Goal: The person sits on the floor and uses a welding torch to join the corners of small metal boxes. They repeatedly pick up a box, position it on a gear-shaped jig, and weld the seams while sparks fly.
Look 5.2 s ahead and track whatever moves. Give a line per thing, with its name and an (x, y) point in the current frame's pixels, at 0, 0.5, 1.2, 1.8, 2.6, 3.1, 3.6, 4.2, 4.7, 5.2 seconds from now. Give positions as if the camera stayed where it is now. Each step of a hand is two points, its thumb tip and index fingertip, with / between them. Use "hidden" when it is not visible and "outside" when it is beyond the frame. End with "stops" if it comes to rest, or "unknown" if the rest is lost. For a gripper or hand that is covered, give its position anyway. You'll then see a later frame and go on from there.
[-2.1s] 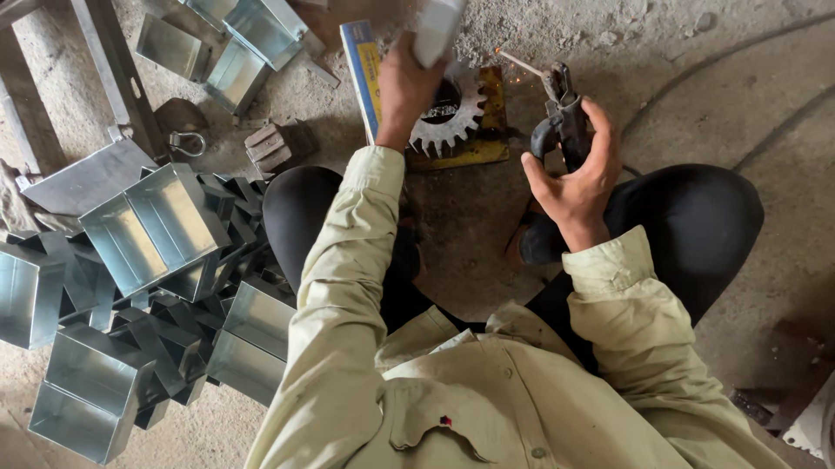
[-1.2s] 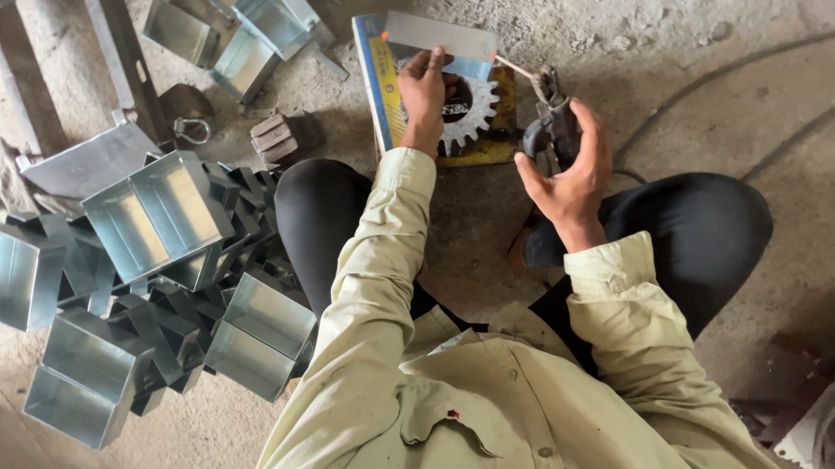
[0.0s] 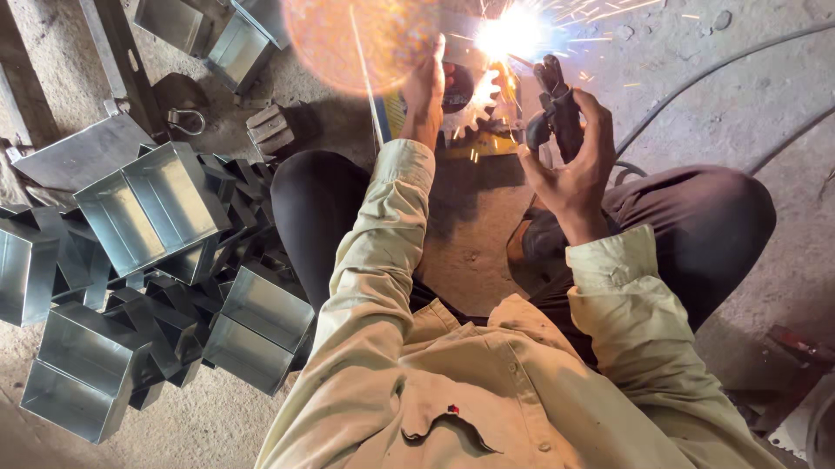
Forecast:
welding electrode holder with rod: (561, 111) (579, 106) (588, 106) (569, 114) (567, 107) (580, 104) (581, 104) (559, 117) stops
small sheet-metal box: (450, 39) (442, 34) (448, 66) (450, 76) (450, 76) (450, 76) (439, 40) (439, 38) (435, 42) (433, 43)
left hand: (440, 39)/(446, 61) (437, 35)/(440, 46) (455, 61)/(465, 51) (444, 19)/outside outside (409, 39)/(396, 19) (439, 20)/(427, 12) (432, 43)/(429, 35) (430, 43)/(428, 39) (437, 62)/(444, 52)
right hand: (526, 144)/(575, 93) (536, 139)/(600, 95) (540, 138)/(608, 94) (531, 143)/(586, 93) (531, 141)/(579, 91) (536, 133)/(602, 88) (535, 138)/(600, 87) (525, 147)/(577, 97) stops

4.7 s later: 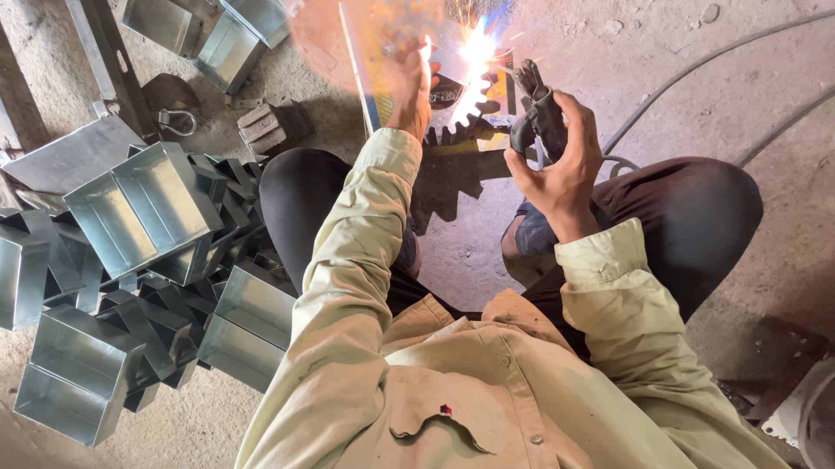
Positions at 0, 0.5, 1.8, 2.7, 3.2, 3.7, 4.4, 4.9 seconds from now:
welding electrode holder with rod: (543, 115) (545, 113) (562, 113) (557, 116) (555, 111) (549, 112) (550, 106) (569, 102)
small sheet-metal box: (424, 39) (422, 40) hidden (170, 47) stops
small sheet-metal box: (164, 197) (164, 197) (164, 197) (330, 3) (444, 72) stops
left hand: (419, 40)/(416, 36) (426, 59)/(433, 49) unknown
right hand: (509, 145)/(557, 93) (511, 144)/(560, 91) (523, 152)/(581, 100) (517, 148)/(577, 97) (518, 144)/(574, 93) (516, 143)/(567, 92) (514, 139)/(563, 89) (523, 133)/(586, 89)

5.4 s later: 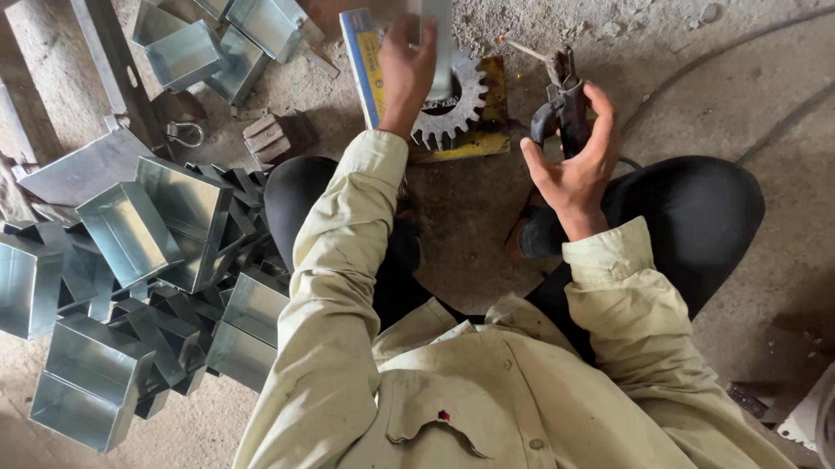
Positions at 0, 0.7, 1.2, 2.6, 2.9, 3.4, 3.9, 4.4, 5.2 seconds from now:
welding electrode holder with rod: (569, 107) (554, 106) (552, 101) (571, 104) (572, 104) (562, 106) (560, 109) (561, 105) (580, 103)
small sheet-metal box: (434, 46) (432, 48) (429, 51) (440, 73) (437, 58) (455, 77) (456, 81) (455, 82) (456, 73)
left hand: (437, 32)/(427, 27) (426, 49)/(430, 54) (429, 48)/(435, 53) (455, 90)/(453, 83) (441, 84)/(451, 74) (451, 72)/(460, 66) (438, 66)/(444, 55) (432, 57)/(433, 42) (464, 88)/(443, 61)
right hand: (529, 138)/(589, 89) (517, 135)/(571, 81) (520, 134)/(568, 82) (528, 135)/(590, 88) (527, 136)/(591, 88) (526, 137)/(580, 85) (527, 142)/(576, 89) (531, 139)/(577, 86) (537, 136)/(603, 85)

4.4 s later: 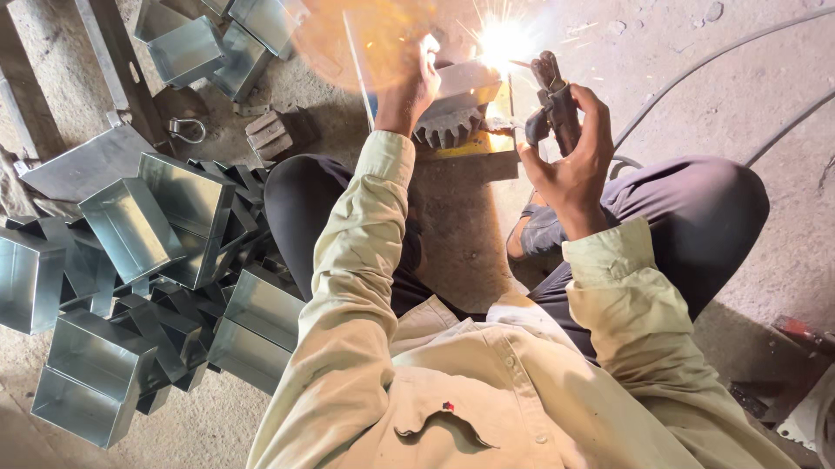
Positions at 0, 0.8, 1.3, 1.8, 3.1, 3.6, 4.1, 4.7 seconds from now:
welding electrode holder with rod: (557, 107) (576, 105) (554, 110) (550, 114) (553, 108) (575, 98) (570, 104) (579, 132)
small sheet-metal box: (453, 83) (454, 75) (434, 49) (436, 43) (442, 49) (418, 62) hidden hidden
small sheet-metal box: (130, 231) (130, 231) (130, 231) (130, 231) (130, 231) (130, 231) (130, 231) (126, 252)
left hand: (430, 59)/(432, 44) (462, 89)/(441, 63) (427, 54)/(434, 51) (430, 49)/(430, 45) (433, 45)/(439, 44) (414, 46)/(419, 59) (239, 5)/outside (164, 215)/(109, 228)
right hand: (527, 140)/(573, 89) (534, 138)/(598, 88) (519, 143)/(572, 92) (519, 147)/(566, 95) (524, 140)/(564, 90) (531, 128)/(589, 83) (531, 134)/(589, 88) (589, 107)/(575, 114)

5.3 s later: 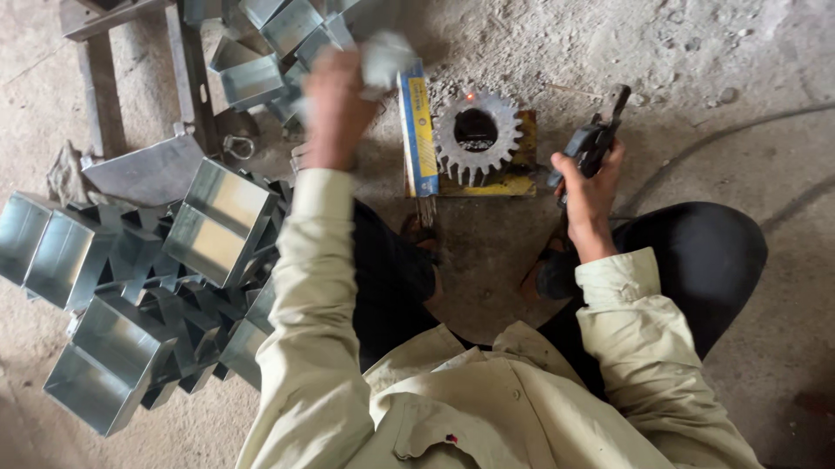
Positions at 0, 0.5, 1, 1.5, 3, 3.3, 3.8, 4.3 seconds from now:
welding electrode holder with rod: (594, 143) (579, 135) (568, 132) (565, 133) (570, 132) (557, 139) (553, 138) (550, 135)
small sheet-metal box: (381, 63) (492, 106) (486, 102) (480, 107) (469, 69) (464, 82) stops
left hand: (377, 83)/(361, 61) (476, 117)/(498, 77) (472, 102)/(477, 70) (456, 79)/(452, 52) (471, 75)/(462, 74) (463, 80)/(463, 86) (463, 84)/(468, 87) (463, 83)/(471, 90)
right hand: (556, 155)/(594, 134) (537, 158)/(601, 121) (533, 158)/(586, 116) (529, 158)/(580, 117) (530, 159)/(589, 121) (523, 164)/(575, 122) (519, 167)/(567, 122) (522, 165)/(565, 118)

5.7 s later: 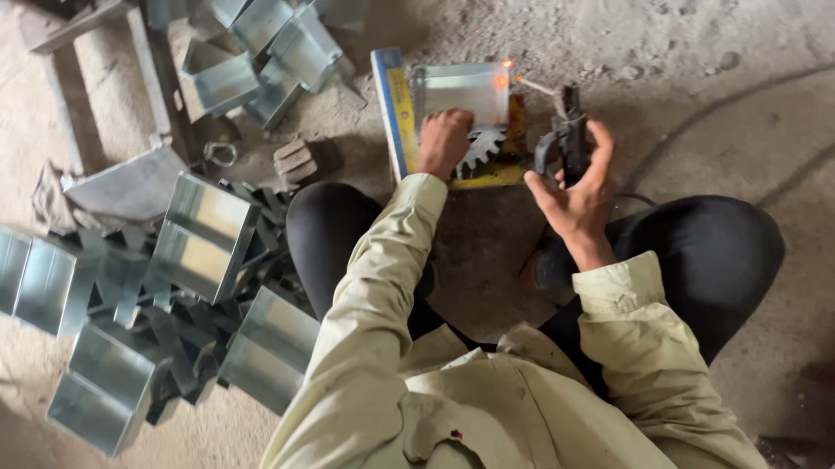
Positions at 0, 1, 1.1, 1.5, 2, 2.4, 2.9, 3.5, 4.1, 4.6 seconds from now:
welding electrode holder with rod: (570, 141) (560, 142) (560, 140) (562, 141) (562, 139) (576, 132) (581, 133) (554, 143) (550, 145) (566, 136)
small sheet-metal box: (462, 94) (465, 112) (463, 113) (459, 119) (459, 119) (459, 119) (475, 114) (440, 80) (449, 86) (451, 85)
left hand: (462, 118)/(471, 114) (450, 95)/(455, 82) (440, 92)/(447, 80) (385, 75)/(390, 64) (393, 76)/(392, 58) (397, 71)/(391, 53) (473, 140)/(465, 94) (440, 80)/(442, 77) (445, 91)/(449, 86) (449, 92)/(449, 88)
right hand: (528, 169)/(589, 118) (529, 175)/(577, 121) (531, 175)/(576, 121) (532, 173)/(573, 119) (530, 171)/(574, 120) (539, 167)/(594, 118) (540, 168)/(601, 121) (521, 179)/(575, 130) (519, 177)/(568, 126) (528, 170)/(582, 121)

